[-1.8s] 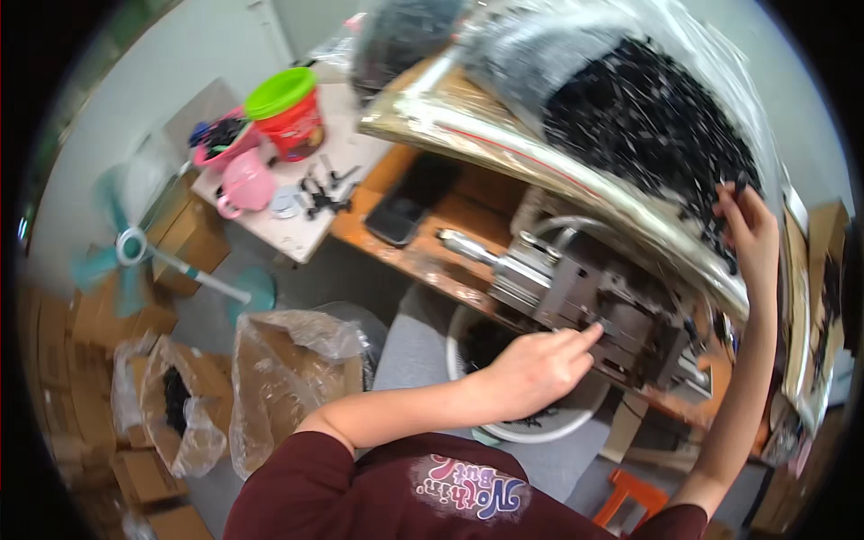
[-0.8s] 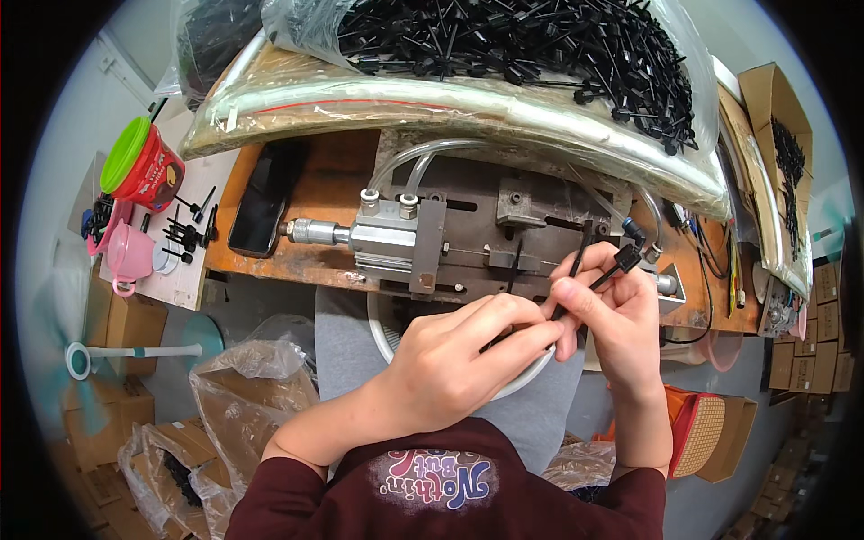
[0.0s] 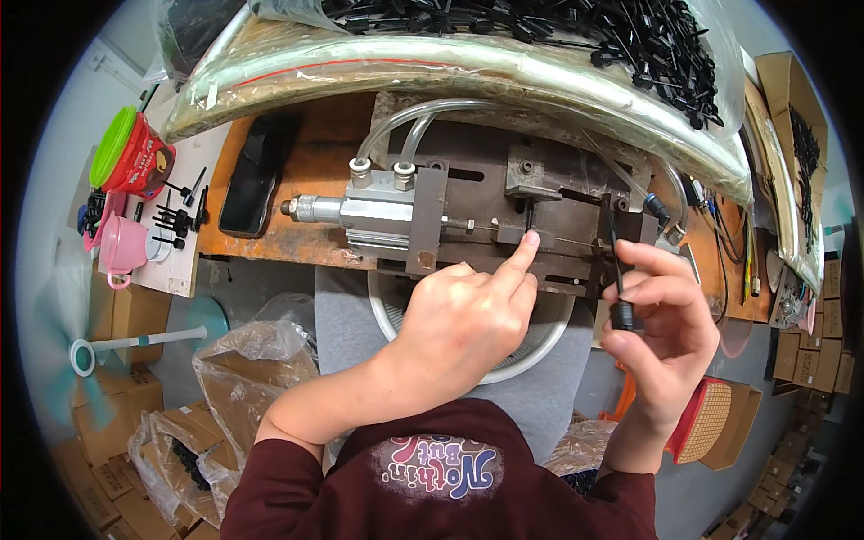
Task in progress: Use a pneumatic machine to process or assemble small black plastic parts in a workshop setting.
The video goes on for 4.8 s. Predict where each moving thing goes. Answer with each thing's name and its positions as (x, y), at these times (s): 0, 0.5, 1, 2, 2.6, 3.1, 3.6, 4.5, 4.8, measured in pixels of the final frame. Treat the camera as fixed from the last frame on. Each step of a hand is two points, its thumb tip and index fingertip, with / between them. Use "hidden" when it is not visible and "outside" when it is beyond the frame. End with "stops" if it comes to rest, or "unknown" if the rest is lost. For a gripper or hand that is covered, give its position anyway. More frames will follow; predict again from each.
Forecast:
small bunch of black plastic stems: (618, 277) (524, 246) (526, 251) hidden hidden hidden hidden hidden hidden
small bunch of black plastic stems: hidden hidden hidden (576, 39) (724, 155) (609, 331) (642, 305) (528, 224) (525, 252)
black plastic stem: hidden hidden hidden hidden hidden (535, 249) (529, 221) hidden hidden
left hand: (506, 310)/(515, 287) outside outside (503, 322)/(509, 292) (517, 314)/(517, 290) (525, 331)/(539, 294) (510, 313)/(515, 284) outside (454, 20)/outside
right hand: (592, 339)/(629, 291) (516, 313)/(527, 299) (523, 306)/(546, 279) (569, 39)/(565, 21) (673, 127)/(675, 80) (598, 280)/(598, 241) (595, 340)/(672, 248) (512, 311)/(522, 289) (552, 159)/(575, 134)

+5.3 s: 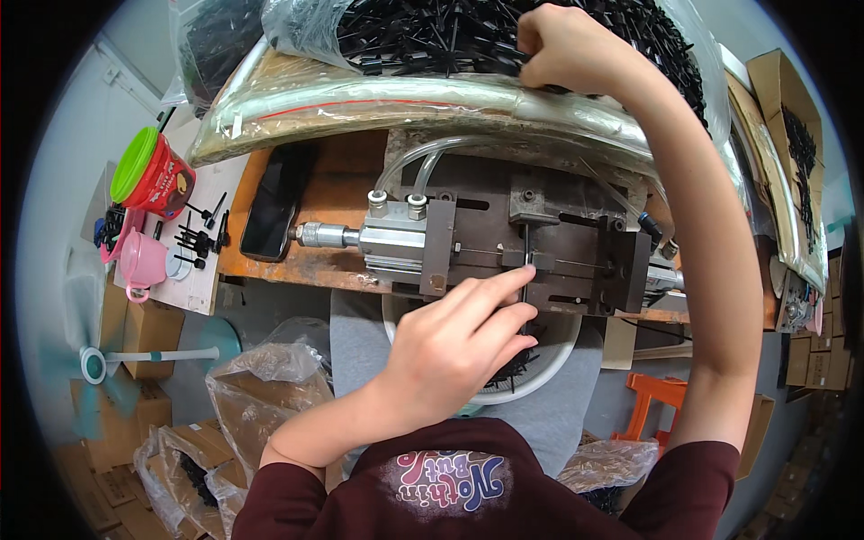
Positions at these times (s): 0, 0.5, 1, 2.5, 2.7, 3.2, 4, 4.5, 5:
small bunch of black plastic stems: hidden (633, 18) (614, 232) (635, 295) (640, 291) (619, 313) (658, 288) (615, 367) (602, 358)
black plastic stem: hidden hidden hidden (550, 313) (531, 252) (530, 263) hidden hidden hidden
left hand: (524, 345)/(522, 315) (523, 331)/(526, 311) (580, 283)/(585, 202) (530, 362)/(552, 333) (516, 334)/(525, 311) (539, 361)/(551, 313) (509, 339)/(523, 313) (534, 354)/(549, 317) (523, 361)/(539, 330)
right hand: (530, 77)/(537, 61) (611, 42)/(604, 34) (574, 237)/(581, 202) (603, 292)/(605, 272) (628, 296)/(636, 265) (613, 318)/(610, 302) (645, 299)/(637, 266) (603, 326)/(616, 309) (572, 332)/(617, 292)

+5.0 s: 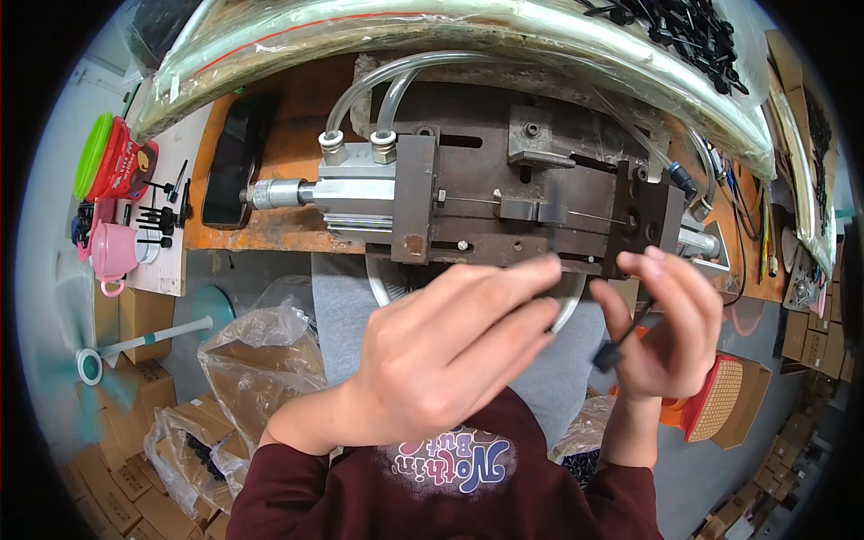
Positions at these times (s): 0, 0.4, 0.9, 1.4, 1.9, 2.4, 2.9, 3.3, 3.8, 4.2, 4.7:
small bunch of black plastic stems: (621, 340) (667, 316) (535, 235) (535, 192) hidden hidden hidden hidden hidden hidden hidden
black plastic stem: (555, 227) (538, 191) hidden hidden hidden hidden hidden hidden hidden hidden hidden
black plastic stem: hidden hidden hidden hidden (668, 26) (520, 193) (534, 189) (550, 180) hidden hidden hidden
small bunch of black plastic stems: hidden hidden hidden hidden hidden (641, 20) outside hidden (640, 215) (670, 248) (651, 286)
left hand: (525, 338)/(546, 304) (513, 297)/(528, 269) (588, 81)/(581, 45) (655, 41)/(653, 27) (652, 169)/(677, 98) (519, 313)/(512, 283) (526, 296)/(524, 274) (551, 297)/(567, 226) (530, 310)/(558, 240) (513, 315)/(521, 288) (530, 325)/(557, 276)
right hand: (585, 303)/(646, 261) (611, 362)/(676, 285) (548, 308)/(557, 287) (533, 296)/(533, 276) (754, 99)/(746, 73) (648, 30)/(626, 4) outside unknown

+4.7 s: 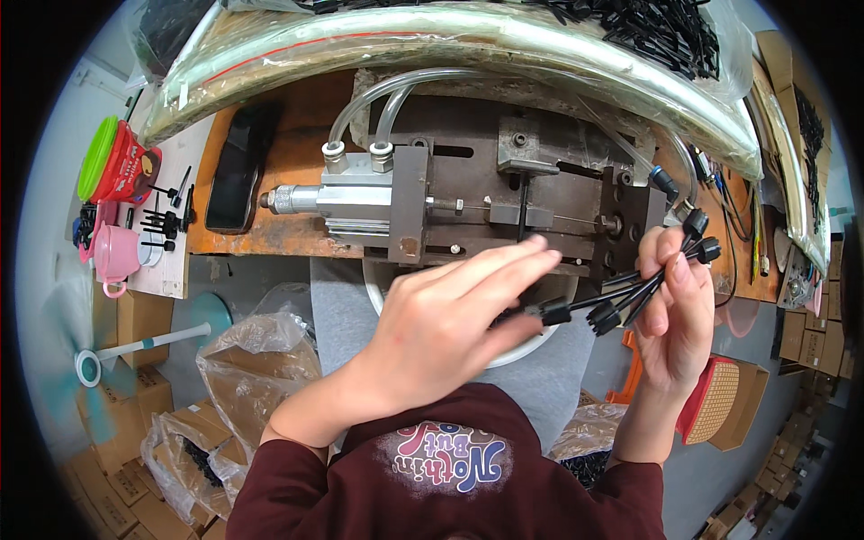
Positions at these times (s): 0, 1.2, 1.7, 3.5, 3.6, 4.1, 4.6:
small bunch of black plastic stems: (635, 283) (635, 265) (698, 285) (518, 198) (524, 199) hidden hidden
black plastic stem: hidden hidden hidden outside outside (526, 169) (519, 196)
small bunch of black plastic stems: hidden hidden hidden hidden hidden (673, 47) (649, 47)
left hand: (519, 323)/(543, 275) (548, 361)/(577, 328) (508, 299)/(518, 270) outside outside (505, 306)/(517, 267) (503, 292)/(515, 270)
right hand: (671, 255)/(652, 247) (623, 258)/(616, 254) (659, 265)/(675, 239) (522, 292)/(526, 274) (519, 303)/(529, 273) (667, 56)/(679, 31) (674, 64)/(656, 34)

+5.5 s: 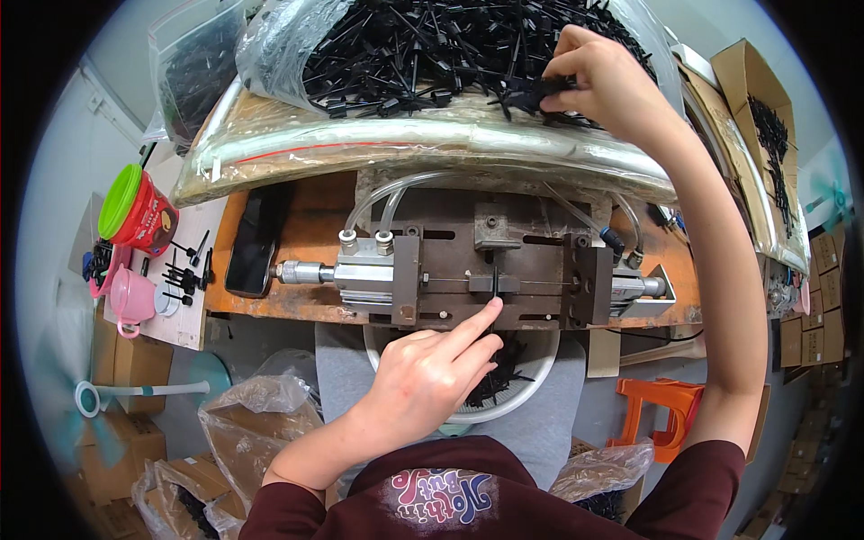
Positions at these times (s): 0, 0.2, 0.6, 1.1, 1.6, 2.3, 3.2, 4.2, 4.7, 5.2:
small bunch of black plastic stems: (543, 92) (572, 42) (631, 42) (569, 262) (611, 273) (576, 307) (608, 338) (606, 331) (641, 293) (629, 312)
black plastic stem: hidden hidden hidden (527, 306) (495, 281) (492, 292) hidden hidden hidden hidden
black plastic stem: hidden hidden hidden hidden hidden hidden hidden hidden (542, 347) (498, 269)
left hand: (484, 370)/(486, 350) (484, 389)/(485, 365) (495, 336)/(499, 273) (497, 354)/(522, 320) (491, 361)/(494, 336) (522, 384)/(546, 352) (492, 348)/(495, 325) (488, 351)/(495, 323) (508, 425)/(525, 394) (494, 352)/(497, 327)
right hand: (549, 100)/(548, 73) (558, 67)/(568, 57) (617, 46)/(607, 43) (536, 276)/(536, 256) (609, 263)/(611, 246) (546, 318)/(543, 308) (590, 324)/(596, 303) (607, 321)/(617, 306) (622, 288)/(620, 267) (642, 334)/(625, 284)

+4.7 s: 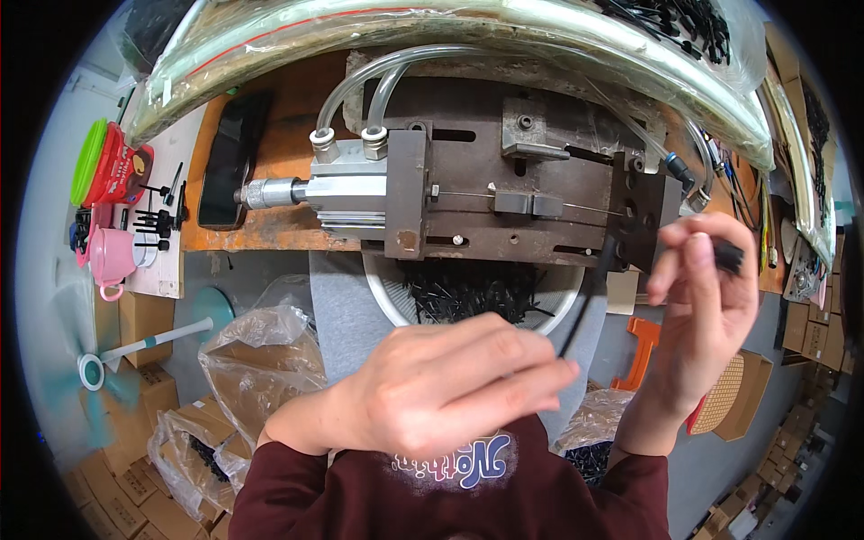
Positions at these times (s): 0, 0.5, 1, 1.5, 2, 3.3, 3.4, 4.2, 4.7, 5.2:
small bunch of black plastic stems: (715, 252) (704, 275) (528, 247) (527, 212) hidden hidden hidden hidden hidden hidden
black plastic stem: (587, 300) (531, 187) hidden hidden hidden hidden hidden hidden hidden hidden
black plastic stem: hidden hidden hidden (604, 3) (529, 177) hidden hidden hidden hidden hidden
small bunch of black plastic stems: hidden hidden hidden hidden (641, 14) (557, 284) (541, 285) (470, 288) (450, 284) (514, 270)
black plastic stem: hidden hidden hidden hidden hidden hidden hidden (536, 246) (528, 224) hidden
left hand: (534, 395)/(562, 363) (520, 292)/(526, 263) (561, 2)/outside (614, 11)/(630, 2) (522, 303)/(518, 272) (554, 337)/(552, 257) (540, 323)/(540, 256) (447, 303)/(495, 282) (411, 296)/(481, 267) (475, 299)/(527, 264)
right hand: (696, 241)/(693, 211) (720, 312)/(700, 236) (541, 304)/(548, 282) (532, 292)/(539, 267) (670, 30)/(644, 1) (553, 309)/(551, 260) (558, 306)/(556, 254) (531, 297)/(532, 276) (524, 281)/(524, 253) (488, 358)/(495, 340)

